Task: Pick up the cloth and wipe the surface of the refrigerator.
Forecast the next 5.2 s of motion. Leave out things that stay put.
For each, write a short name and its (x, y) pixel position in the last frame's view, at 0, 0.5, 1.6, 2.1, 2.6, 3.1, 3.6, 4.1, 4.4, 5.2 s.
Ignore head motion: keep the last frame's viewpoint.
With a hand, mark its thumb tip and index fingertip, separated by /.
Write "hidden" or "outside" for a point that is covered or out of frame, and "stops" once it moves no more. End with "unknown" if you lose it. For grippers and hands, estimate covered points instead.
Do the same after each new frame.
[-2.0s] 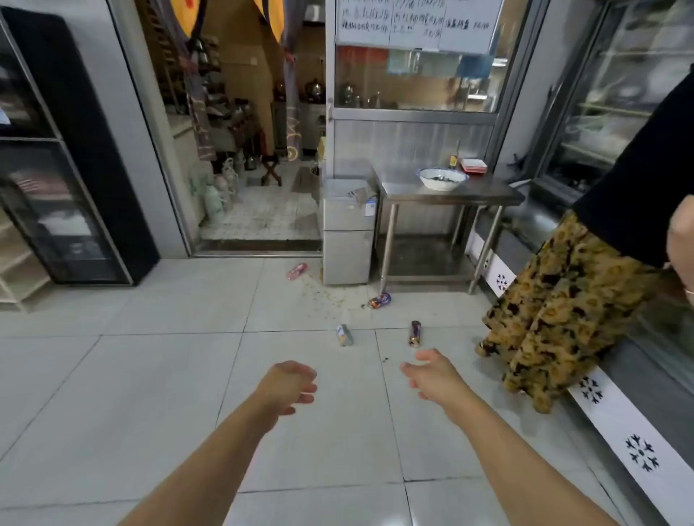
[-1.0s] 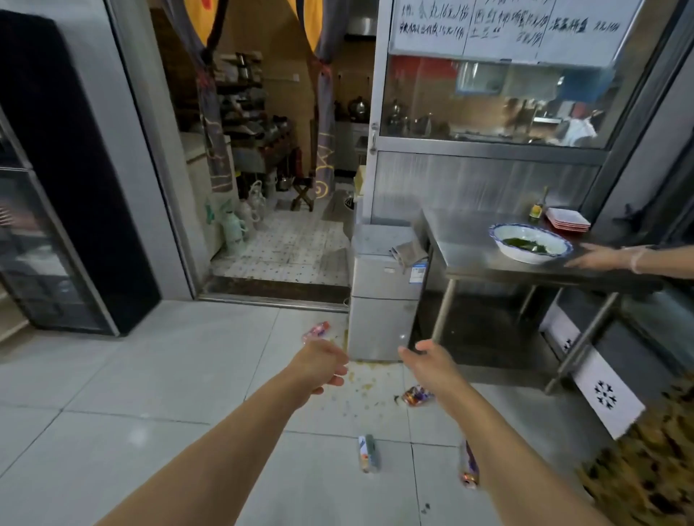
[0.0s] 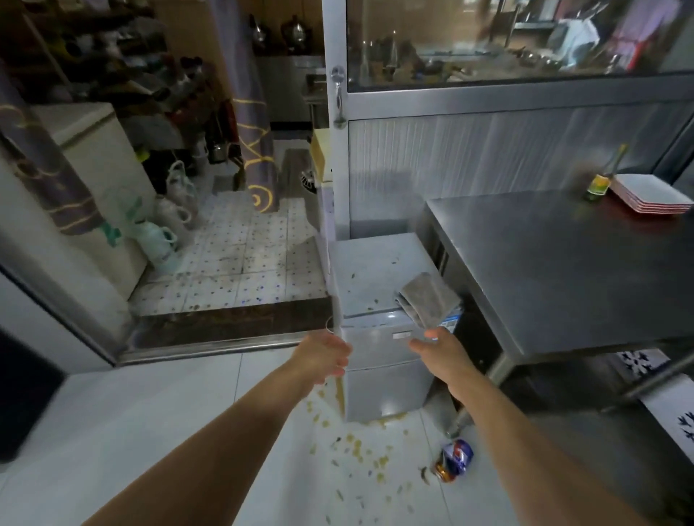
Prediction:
gray cleaning cloth: (428, 299) (428, 299) (413, 294) (382, 237) (352, 233) (367, 259) (442, 269) (428, 286) (440, 290) (448, 285)
left hand: (350, 346)/(351, 346) (370, 283)/(374, 282) (384, 272)/(385, 273) (383, 224)/(387, 226) (353, 206)/(355, 204) (358, 252)/(356, 244) (404, 255)/(415, 245) (395, 253)/(409, 245) (390, 241)/(405, 235) (387, 241)/(403, 236)
right hand: (406, 336)/(420, 331) (410, 300)/(425, 299) (421, 292)/(424, 289) (390, 243)/(390, 232) (363, 225)/(380, 233) (371, 269)/(375, 265) (429, 276)/(441, 274) (414, 285)/(436, 277) (433, 287)/(455, 283) (437, 286)/(457, 278)

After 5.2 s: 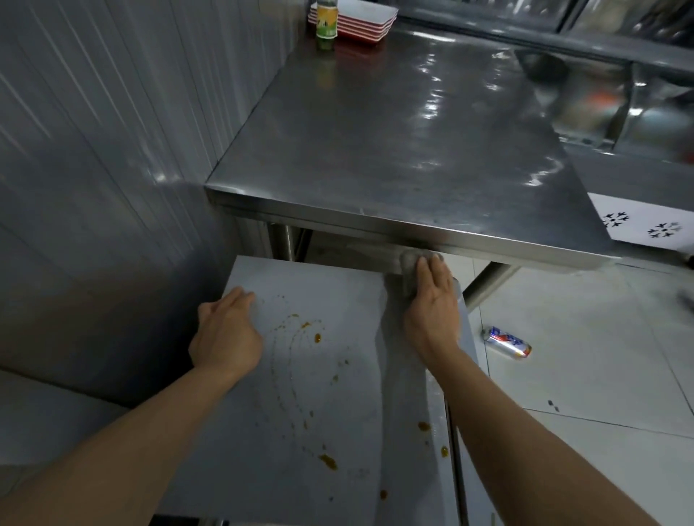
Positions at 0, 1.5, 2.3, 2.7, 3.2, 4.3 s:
gray cleaning cloth: (416, 273) (452, 296) (368, 285) (308, 272) (229, 292) (283, 330)
left hand: (242, 322)/(248, 284) (248, 327)/(256, 296) (242, 330)/(239, 303) (228, 341)/(229, 304) (216, 371)/(210, 346) (225, 391)/(223, 355)
right hand: (418, 291)/(421, 254) (447, 312)/(453, 282) (349, 281)/(350, 255) (312, 286)/(302, 251) (244, 310)/(214, 282) (307, 354)/(276, 330)

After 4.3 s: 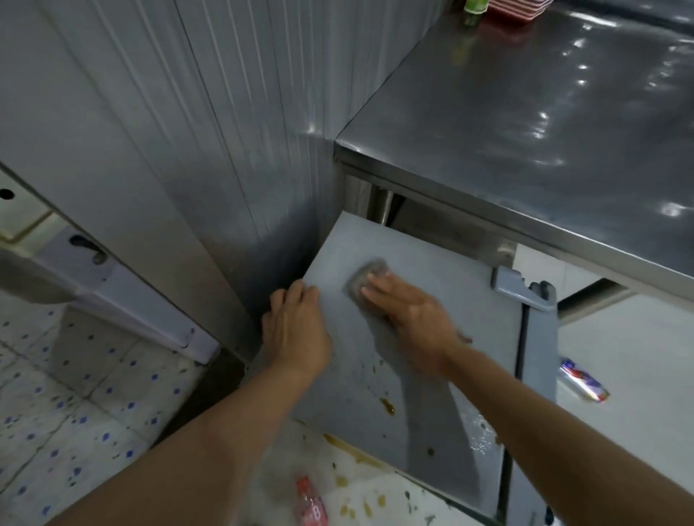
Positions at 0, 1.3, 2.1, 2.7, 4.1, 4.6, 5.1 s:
gray cleaning cloth: (371, 284) (509, 323) (493, 418) (463, 457) (351, 340) (306, 348) (274, 321)
left hand: (315, 318)/(318, 290) (454, 364)/(466, 331) (448, 428)/(465, 379) (419, 450)/(441, 391) (271, 402)/(286, 356) (252, 386)/(253, 338) (234, 400)/(233, 355)
right hand: (387, 312)/(365, 282) (530, 349)/(514, 318) (511, 456)/(500, 415) (497, 510)/(468, 461) (358, 367)/(343, 329) (319, 376)/(301, 340) (283, 340)/(266, 312)

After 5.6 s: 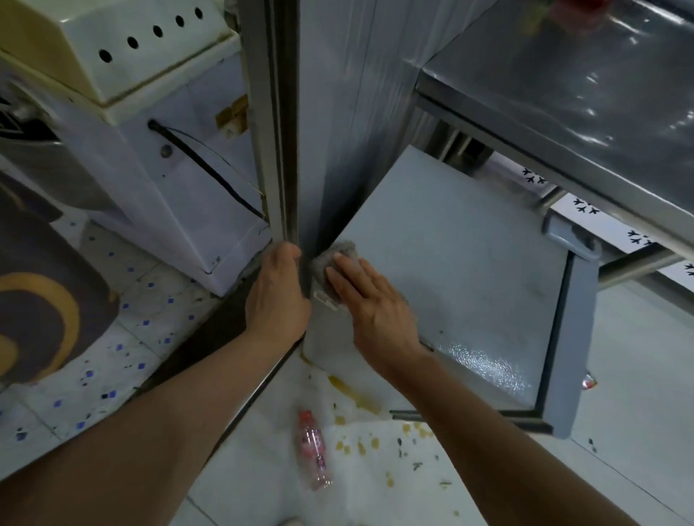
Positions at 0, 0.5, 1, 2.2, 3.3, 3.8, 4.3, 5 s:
gray cleaning cloth: (334, 273) (362, 274) (467, 325) (547, 342) (443, 342) (401, 343) (393, 335) (330, 315)
left hand: (299, 285)/(301, 260) (327, 281)/(316, 236) (385, 317)/(393, 279) (404, 314)/(416, 281) (342, 323)/(369, 291) (330, 326)/(359, 291) (321, 312)/(343, 285) (293, 296)/(286, 271)
right hand: (358, 301)/(331, 267) (349, 303)/(348, 251) (480, 369)/(471, 314) (540, 365)/(550, 327) (432, 392)/(441, 337) (402, 377)/(408, 342) (384, 351)/(394, 329) (324, 334)/(311, 308)

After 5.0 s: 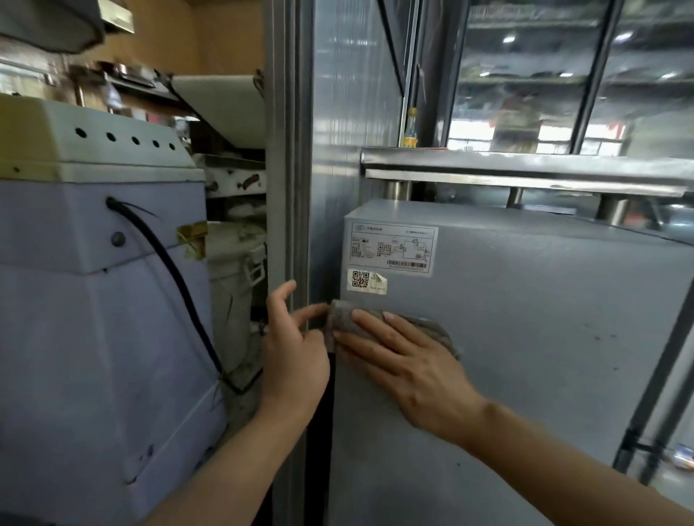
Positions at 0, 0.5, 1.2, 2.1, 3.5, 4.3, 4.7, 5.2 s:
gray cleaning cloth: (374, 329) (410, 351) (510, 320) (640, 394) (678, 383) (649, 443) (660, 396) (622, 372)
left hand: (312, 324)/(298, 275) (346, 333)/(340, 271) (434, 362)/(444, 286) (524, 411)/(548, 332) (548, 417)/(582, 351) (523, 461)/(562, 396) (521, 446)/(551, 380) (475, 445)/(496, 380)
right hand: (377, 364)/(343, 336) (413, 385)/(378, 353) (543, 360)/(506, 320) (645, 433)/(650, 377) (666, 381)/outside (640, 438)/(685, 408) (658, 395)/outside (604, 402)/(622, 360)

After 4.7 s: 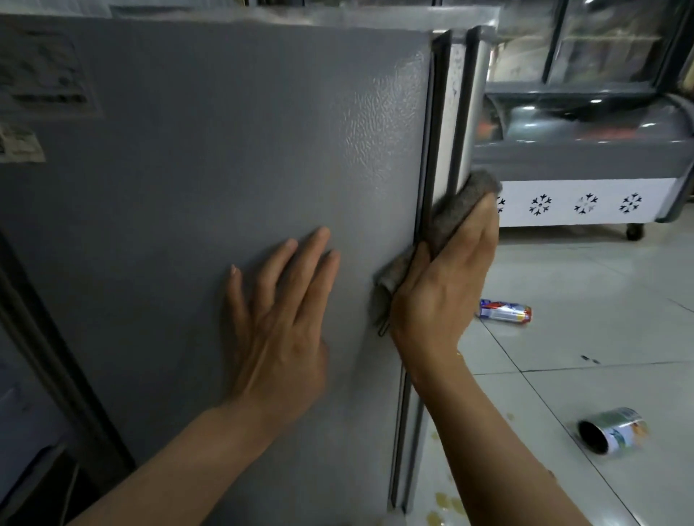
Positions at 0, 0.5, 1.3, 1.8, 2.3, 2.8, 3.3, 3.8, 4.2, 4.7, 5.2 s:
gray cleaning cloth: (434, 241) (387, 219) (249, 362) (185, 356) (136, 372) (142, 412) (201, 425) (270, 377) (323, 307) (393, 325) (429, 344)
left hand: (309, 332)/(328, 250) (263, 346)/(266, 265) (148, 412)/(140, 324) (110, 430)/(93, 345) (111, 428)/(26, 369) (109, 469)/(61, 410) (151, 475)/(96, 414) (205, 490)/(184, 408) (234, 486)/(233, 399) (281, 474)/(293, 394) (308, 460)/(324, 384)
right hand: (432, 240)/(487, 198) (381, 260)/(378, 202) (273, 385)/(225, 370) (207, 386)/(158, 368) (150, 404)/(107, 384) (163, 440)/(114, 426) (231, 451)/(188, 434) (298, 402)/(256, 381) (354, 333)/(317, 308) (397, 353)/(397, 315) (428, 373)/(447, 336)

